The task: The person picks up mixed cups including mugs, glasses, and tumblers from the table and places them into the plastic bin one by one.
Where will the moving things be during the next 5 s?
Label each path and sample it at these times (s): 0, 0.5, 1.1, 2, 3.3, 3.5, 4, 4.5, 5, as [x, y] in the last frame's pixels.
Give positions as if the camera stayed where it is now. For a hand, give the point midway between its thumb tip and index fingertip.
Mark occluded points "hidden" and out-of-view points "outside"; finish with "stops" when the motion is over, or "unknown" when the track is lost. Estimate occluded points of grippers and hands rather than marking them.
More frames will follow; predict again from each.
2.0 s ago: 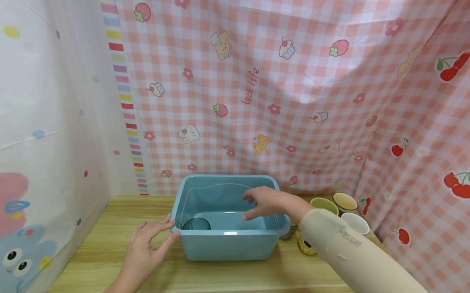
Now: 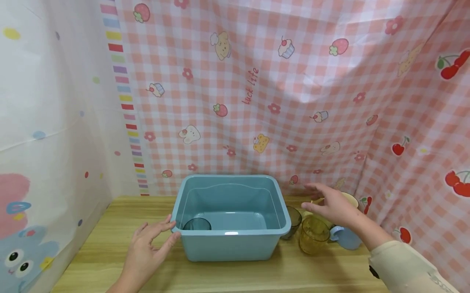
right hand: [298, 192] [300, 198] [291, 207] [282, 210] [281, 213] [280, 213] [280, 213] [280, 210] [282, 208]

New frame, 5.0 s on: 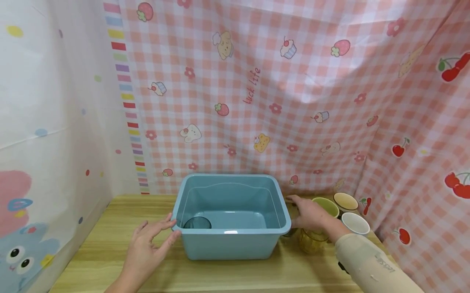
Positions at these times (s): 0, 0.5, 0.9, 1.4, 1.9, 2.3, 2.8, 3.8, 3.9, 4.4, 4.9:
smoky gray glass tumbler: [293, 216] [294, 213] [294, 210] [296, 208] [297, 207] [298, 206] [299, 204] [302, 202] [302, 201] stops
right hand: [282, 208] [286, 203] [287, 200] [289, 198] [290, 196] [293, 193] [295, 191] [299, 187] [299, 187] [301, 185] [303, 184]

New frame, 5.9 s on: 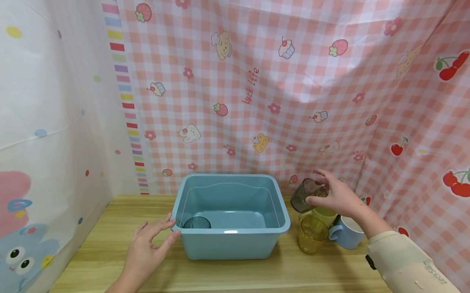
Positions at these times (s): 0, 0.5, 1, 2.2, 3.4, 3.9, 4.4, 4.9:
smoky gray glass tumbler: [306, 195] [308, 192] [311, 189] [310, 181] [293, 181] [286, 180] [279, 179] [272, 180]
right hand: [305, 181] [310, 177] [312, 174] [311, 166] [295, 167] [287, 166] [279, 166] [273, 166]

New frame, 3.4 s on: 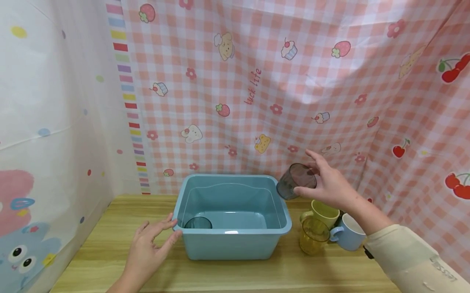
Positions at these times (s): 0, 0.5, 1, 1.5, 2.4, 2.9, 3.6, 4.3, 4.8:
smoky gray glass tumbler: [295, 181] [288, 181] [280, 180] [274, 180] [260, 181] [251, 183] [243, 186] [234, 187] [226, 191]
right hand: [297, 168] [289, 167] [281, 167] [275, 167] [260, 167] [250, 169] [240, 171] [230, 173] [223, 177]

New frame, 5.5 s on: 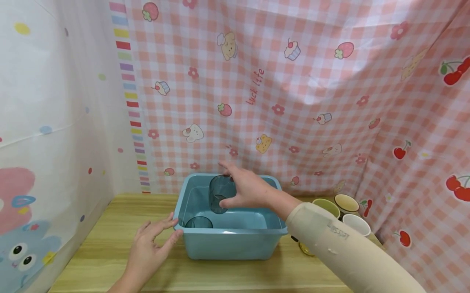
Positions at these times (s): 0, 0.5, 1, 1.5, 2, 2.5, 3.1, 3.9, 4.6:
smoky gray glass tumbler: [222, 195] [217, 198] [214, 201] [210, 203] [208, 203] [205, 202] [200, 193] [197, 200] [198, 206]
right hand: [219, 180] [214, 184] [210, 188] [208, 192] [206, 193] [202, 192] [197, 183] [195, 194] [199, 201]

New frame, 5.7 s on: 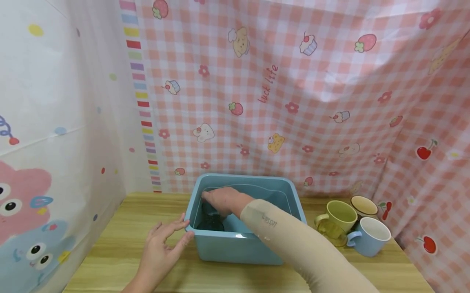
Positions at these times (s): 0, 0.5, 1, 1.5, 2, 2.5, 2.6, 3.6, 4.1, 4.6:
right hand: [212, 207] [212, 206] [212, 191] [229, 177] [268, 161] [301, 156] [309, 157] [340, 172] [344, 181] [346, 191]

